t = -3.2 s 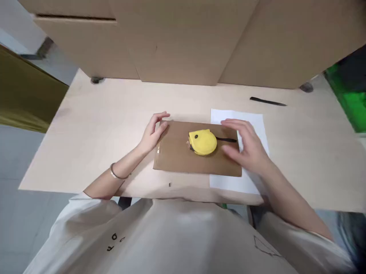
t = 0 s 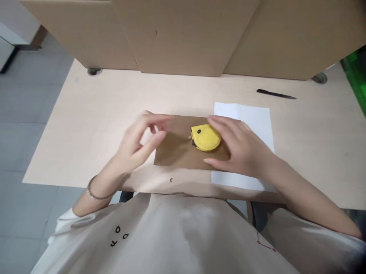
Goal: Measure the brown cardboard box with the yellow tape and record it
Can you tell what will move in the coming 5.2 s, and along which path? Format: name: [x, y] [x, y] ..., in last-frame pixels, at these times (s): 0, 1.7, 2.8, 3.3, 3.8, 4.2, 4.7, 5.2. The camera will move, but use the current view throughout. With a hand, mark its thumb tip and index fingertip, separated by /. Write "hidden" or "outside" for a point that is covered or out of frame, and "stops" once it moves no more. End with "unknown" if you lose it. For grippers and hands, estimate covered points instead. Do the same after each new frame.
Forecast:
yellow tape measure: [206, 138] [268, 130] [263, 128] [262, 130] [263, 127] [263, 128] [264, 128] [271, 134]

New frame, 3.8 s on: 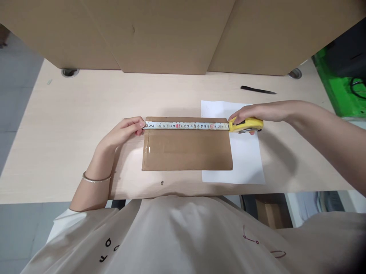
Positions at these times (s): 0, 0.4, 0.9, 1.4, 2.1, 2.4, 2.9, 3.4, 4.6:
brown cardboard box: [187, 143] [187, 143] [187, 143] [187, 143] [186, 141] [185, 137] [184, 133] [176, 139] [176, 139]
yellow tape measure: [246, 125] [246, 125] [247, 126] [254, 131] [254, 151] [251, 138] [224, 97] [220, 93] [248, 105]
left hand: [146, 123]/[139, 133] [147, 123]/[140, 133] [147, 123]/[140, 132] [135, 112]/[142, 126] [144, 158]/[150, 115] [146, 156]/[149, 120] [175, 176]/[142, 132] [143, 159]/[130, 139] [158, 103]/[148, 110]
right hand: [227, 119]/[238, 130] [225, 122]/[237, 132] [223, 122]/[244, 129] [234, 136]/[240, 138] [240, 135]/[235, 147] [237, 124]/[235, 138] [204, 92]/[211, 101] [199, 89]/[208, 100] [229, 100]/[239, 112]

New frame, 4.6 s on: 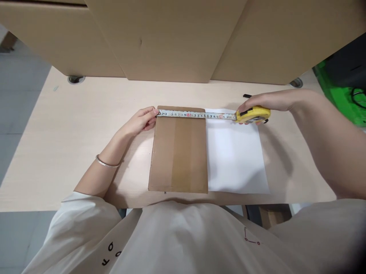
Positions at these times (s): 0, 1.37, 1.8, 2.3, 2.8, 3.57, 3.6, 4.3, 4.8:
yellow tape measure: [253, 116] [221, 112] [220, 114] [220, 113] [225, 116] [225, 147] [223, 147] [261, 116] [254, 98]
left hand: [163, 111]/[152, 118] [161, 110]/[153, 117] [162, 109]/[152, 118] [162, 110]/[153, 118] [141, 98]/[143, 113] [154, 147]/[154, 126] [157, 150]/[152, 125] [169, 149]/[160, 112] [160, 87]/[177, 89]
right hand: [233, 109]/[243, 121] [203, 108]/[211, 114] [203, 111]/[209, 119] [198, 110]/[209, 117] [206, 112]/[213, 121] [218, 134]/[209, 140] [217, 134]/[208, 140] [240, 106]/[237, 117] [225, 93]/[241, 103]

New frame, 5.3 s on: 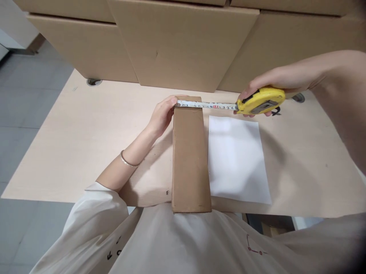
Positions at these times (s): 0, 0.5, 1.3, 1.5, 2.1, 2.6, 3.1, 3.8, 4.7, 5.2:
brown cardboard box: [190, 151] [190, 151] [190, 151] [190, 151] [190, 151] [190, 151] [165, 151] [180, 153] stops
yellow tape measure: [261, 101] [260, 101] [220, 100] [220, 99] [222, 98] [230, 100] [226, 154] [211, 159] [213, 163] [213, 163]
left hand: [179, 93]/[186, 99] [179, 91]/[187, 99] [178, 91]/[188, 99] [178, 91]/[188, 99] [179, 91]/[188, 99] [178, 113]/[169, 100] [146, 125]/[148, 120] [162, 139]/[161, 122] stops
right hand: [234, 93]/[243, 110] [233, 96]/[246, 109] [196, 97]/[206, 104] [193, 95]/[206, 105] [196, 96]/[205, 106] [208, 94]/[213, 105] [224, 145]/[222, 148] [213, 149]/[208, 154] [272, 120]/[277, 109] [267, 115]/[270, 114]

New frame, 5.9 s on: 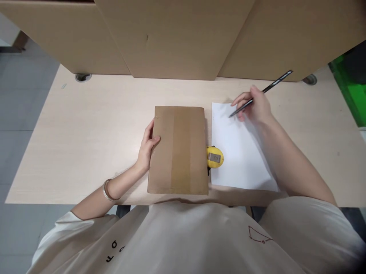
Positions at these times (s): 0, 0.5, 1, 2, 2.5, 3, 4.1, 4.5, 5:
black pen: [259, 95] [247, 107] [245, 108] [245, 109] [246, 108] [246, 107] stops
right hand: [246, 88]/[232, 105] [213, 113]/[224, 112] [215, 114]/[225, 115] [213, 115]/[225, 116] [214, 115]/[226, 116] [214, 115]/[226, 115] [215, 116]/[226, 116] [216, 111]/[230, 116] [221, 115]/[231, 116]

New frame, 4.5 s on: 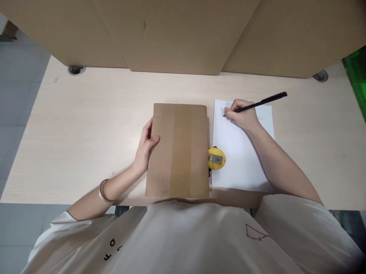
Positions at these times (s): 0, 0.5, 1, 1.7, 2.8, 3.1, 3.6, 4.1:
brown cardboard box: [179, 148] [179, 148] [179, 148] [179, 148] [179, 149] [178, 148] [177, 148] [191, 134]
yellow tape measure: [217, 158] [217, 158] [217, 158] [217, 158] [214, 155] [218, 154] [219, 106] [272, 155]
black pen: [254, 105] [254, 105] [254, 105] hidden [271, 124] stops
left hand: [159, 136]/[156, 118] [158, 136]/[155, 118] [159, 137]/[155, 118] [159, 136]/[156, 118] [164, 199]/[145, 152] [162, 192]/[148, 160] [137, 192]/[131, 172] [142, 126]/[139, 118]

